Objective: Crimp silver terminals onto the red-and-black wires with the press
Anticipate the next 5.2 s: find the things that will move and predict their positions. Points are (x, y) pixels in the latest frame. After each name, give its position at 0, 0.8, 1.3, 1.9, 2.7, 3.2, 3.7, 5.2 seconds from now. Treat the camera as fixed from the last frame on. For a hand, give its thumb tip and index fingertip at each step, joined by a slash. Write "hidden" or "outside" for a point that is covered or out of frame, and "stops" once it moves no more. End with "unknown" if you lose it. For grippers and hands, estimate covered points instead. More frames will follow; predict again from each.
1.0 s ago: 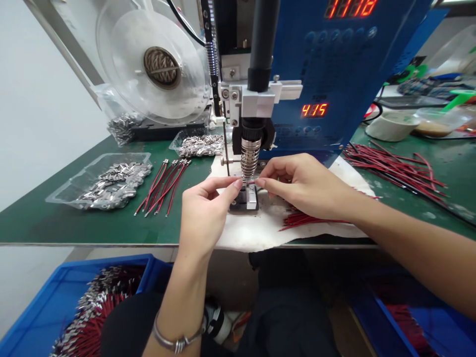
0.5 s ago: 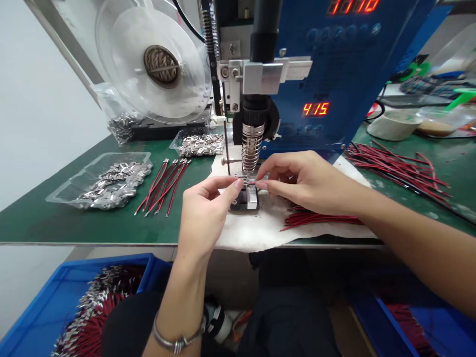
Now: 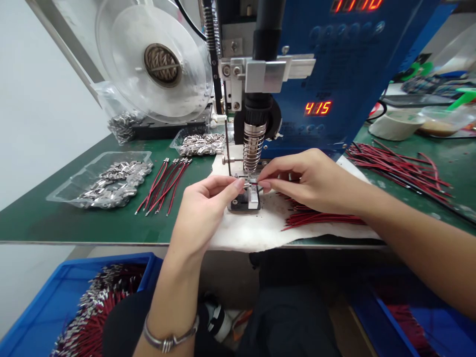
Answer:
left hand: (249, 182)/(244, 186) (246, 185)/(241, 188) (246, 184)/(241, 188) (247, 185)/(240, 188) (217, 161)/(222, 199) (222, 166)/(223, 200) (225, 168)/(223, 201) (218, 164)/(219, 198)

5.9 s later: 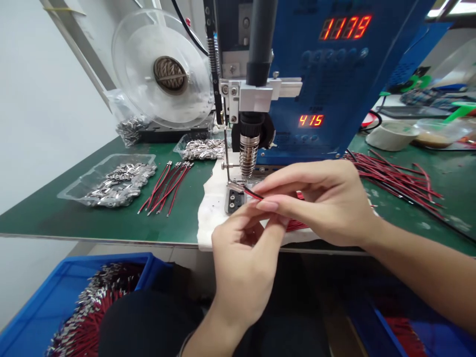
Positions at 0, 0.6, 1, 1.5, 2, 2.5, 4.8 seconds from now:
red-and-black wire: (266, 200) (181, 174) (184, 172) (183, 172) (182, 173) (184, 173) (176, 188)
silver terminal: (235, 186) (188, 164) (191, 164) (190, 163) (190, 163) (190, 165) hidden
left hand: (287, 209)/(281, 216) (182, 181)/(181, 187) (185, 181)/(183, 185) (182, 178)/(179, 182) (180, 172)/(178, 174) (180, 180)/(173, 187) (133, 190)/(124, 181)
right hand: (257, 202)/(246, 195) (272, 179)/(307, 202) (271, 175)/(305, 196) (270, 178)/(300, 199) (269, 182)/(297, 202) (270, 187)/(297, 203) (295, 189)/(291, 196)

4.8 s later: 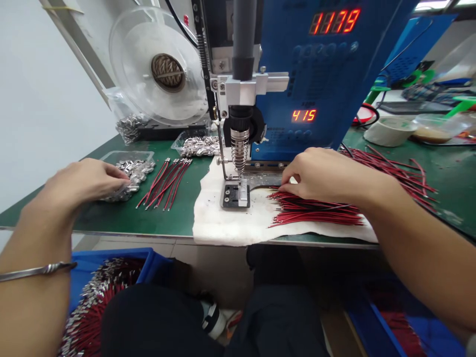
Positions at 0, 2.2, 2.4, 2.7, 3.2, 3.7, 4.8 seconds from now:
silver terminal: hidden hidden (134, 182) (184, 165) (204, 167) (207, 174) (209, 176)
red-and-black wire: hidden hidden hidden hidden hidden (299, 189) (287, 183)
right hand: (290, 184)/(286, 191) (299, 183)/(297, 190) (300, 183)/(298, 191) (299, 183)/(296, 190) (296, 183)/(297, 190) (298, 186)/(299, 192) (290, 182)/(285, 184)

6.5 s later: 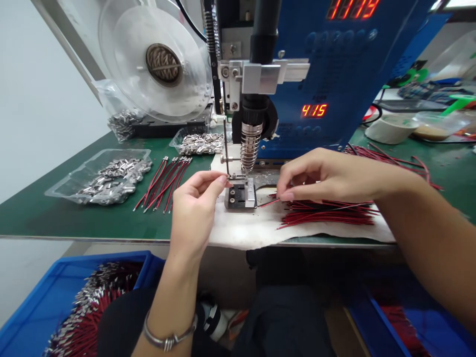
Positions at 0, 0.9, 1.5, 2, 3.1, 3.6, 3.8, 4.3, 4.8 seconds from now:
silver terminal: (229, 179) (233, 177) (226, 167) (240, 177) (244, 180) stops
red-and-black wire: (284, 196) (279, 188) (275, 180) stops
left hand: (228, 177)/(228, 178) (232, 178)/(232, 174) (230, 164)/(222, 164) (242, 175)/(240, 174) (246, 178)/(240, 180) stops
right hand: (280, 198)/(283, 203) (267, 192)/(267, 196) (264, 184)/(257, 186) (263, 185)/(262, 189) (256, 182)/(267, 190) stops

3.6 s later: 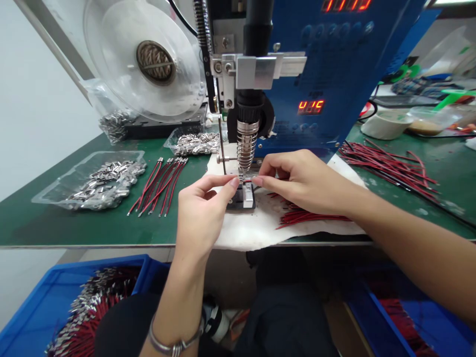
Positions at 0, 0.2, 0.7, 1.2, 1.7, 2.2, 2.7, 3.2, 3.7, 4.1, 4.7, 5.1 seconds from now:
right hand: (253, 179)/(263, 188) (253, 179)/(263, 187) (253, 180)/(263, 190) (253, 178)/(263, 190) (252, 179)/(263, 190) (252, 180)/(263, 190) (253, 178)/(264, 191) (252, 180)/(263, 192) (256, 183)/(259, 188) (257, 185)/(256, 190) (260, 183)/(252, 189) (260, 183)/(252, 189)

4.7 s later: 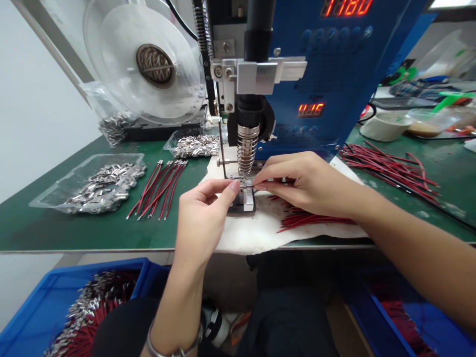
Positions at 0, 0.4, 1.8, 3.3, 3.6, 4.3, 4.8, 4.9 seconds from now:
silver terminal: (242, 183) (242, 183) (240, 184) (241, 185) (241, 185) (239, 186) (257, 211) (247, 214)
red-and-black wire: (276, 181) (276, 181) (276, 182) (276, 182) (276, 182) (276, 183) (309, 220) (299, 224)
left hand: (242, 183)/(237, 188) (243, 183)/(237, 189) (219, 171)/(218, 199) (222, 173)/(219, 199) (221, 173)/(218, 199) (220, 172)/(217, 197) (261, 237)/(275, 247) (300, 250)/(309, 255)
right hand: (261, 186)/(253, 193) (261, 186)/(253, 192) (262, 186)/(256, 192) (260, 185)/(255, 191) (259, 186)/(255, 192) (263, 186)/(255, 193) (299, 218)/(287, 223) (285, 221)/(274, 225)

